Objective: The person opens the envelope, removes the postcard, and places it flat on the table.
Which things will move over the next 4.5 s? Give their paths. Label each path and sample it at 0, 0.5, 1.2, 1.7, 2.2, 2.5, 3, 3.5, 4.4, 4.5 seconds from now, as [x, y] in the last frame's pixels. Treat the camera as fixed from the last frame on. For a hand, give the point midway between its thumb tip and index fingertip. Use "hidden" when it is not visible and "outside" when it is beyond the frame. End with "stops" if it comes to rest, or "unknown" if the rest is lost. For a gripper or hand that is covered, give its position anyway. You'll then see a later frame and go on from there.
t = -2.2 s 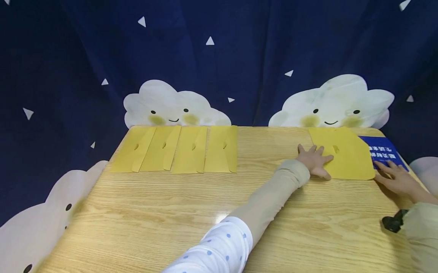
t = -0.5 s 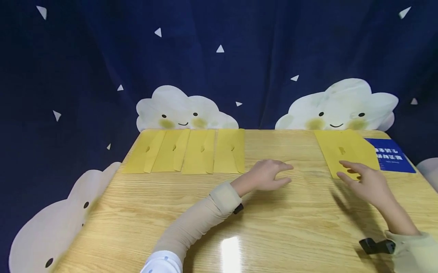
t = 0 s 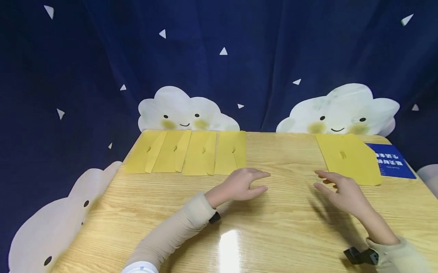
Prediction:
left hand: [270, 181] [243, 174] [223, 158] stops
right hand: [317, 177] [292, 168] [267, 155] [250, 161] [245, 157] [243, 160] [244, 161] unknown

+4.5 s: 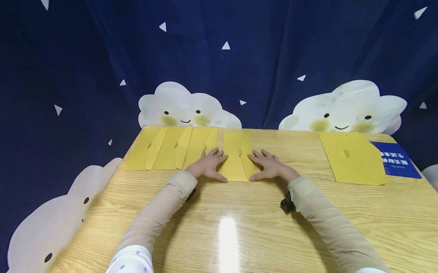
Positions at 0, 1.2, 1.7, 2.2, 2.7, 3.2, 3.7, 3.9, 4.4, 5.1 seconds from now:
yellow envelope: [237, 156] [242, 164] [244, 167] [246, 170] [247, 174] [250, 179] [252, 184] [253, 186] [255, 190] [258, 197]

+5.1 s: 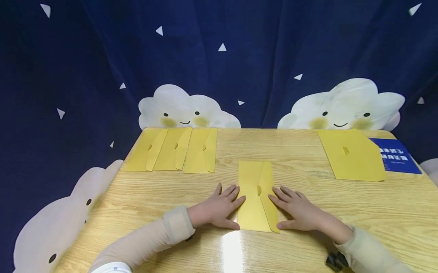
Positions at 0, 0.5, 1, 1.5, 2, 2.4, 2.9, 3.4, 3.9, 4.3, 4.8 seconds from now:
yellow envelope: [257, 195] [258, 200] [258, 201] [257, 201] [259, 205] stops
right hand: [274, 210] [276, 216] [274, 198] [269, 195] [271, 200] unknown

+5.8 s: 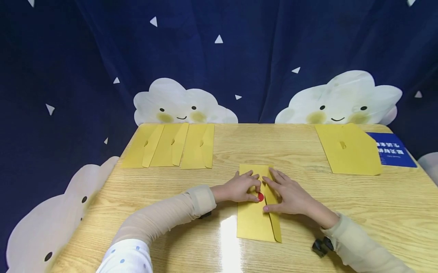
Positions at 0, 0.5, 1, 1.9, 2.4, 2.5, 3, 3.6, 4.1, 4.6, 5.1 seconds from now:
right hand: [265, 193] [272, 191] [278, 192] [285, 197] [281, 200] stops

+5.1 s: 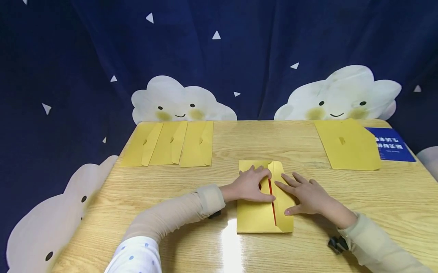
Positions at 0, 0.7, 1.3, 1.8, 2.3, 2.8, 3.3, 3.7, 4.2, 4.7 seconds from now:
red postcard with white characters: [271, 193] [271, 195] [273, 196] [275, 196] [277, 197] [280, 198] [280, 199] [282, 198] [283, 195] [284, 192]
right hand: [280, 198] [277, 202] [278, 200] [279, 198] [279, 201] [277, 200] [280, 199] [286, 197] [291, 193] [294, 182]

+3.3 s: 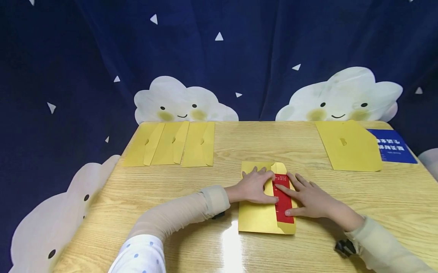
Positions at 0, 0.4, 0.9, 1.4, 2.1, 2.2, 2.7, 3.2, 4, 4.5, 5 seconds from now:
red postcard with white characters: [283, 197] [285, 196] [286, 194] [287, 190] [288, 190] [288, 190] [292, 190] [299, 188] [310, 186] [313, 186] [314, 185]
left hand: [278, 190] [278, 189] [277, 190] [277, 190] [277, 191] [278, 191] [278, 191] [278, 191] [279, 193] [280, 194] [266, 195]
right hand: [282, 199] [287, 197] [292, 193] [296, 183] [297, 179] [298, 181] [302, 180] [308, 177] [319, 175] [322, 174] [325, 174]

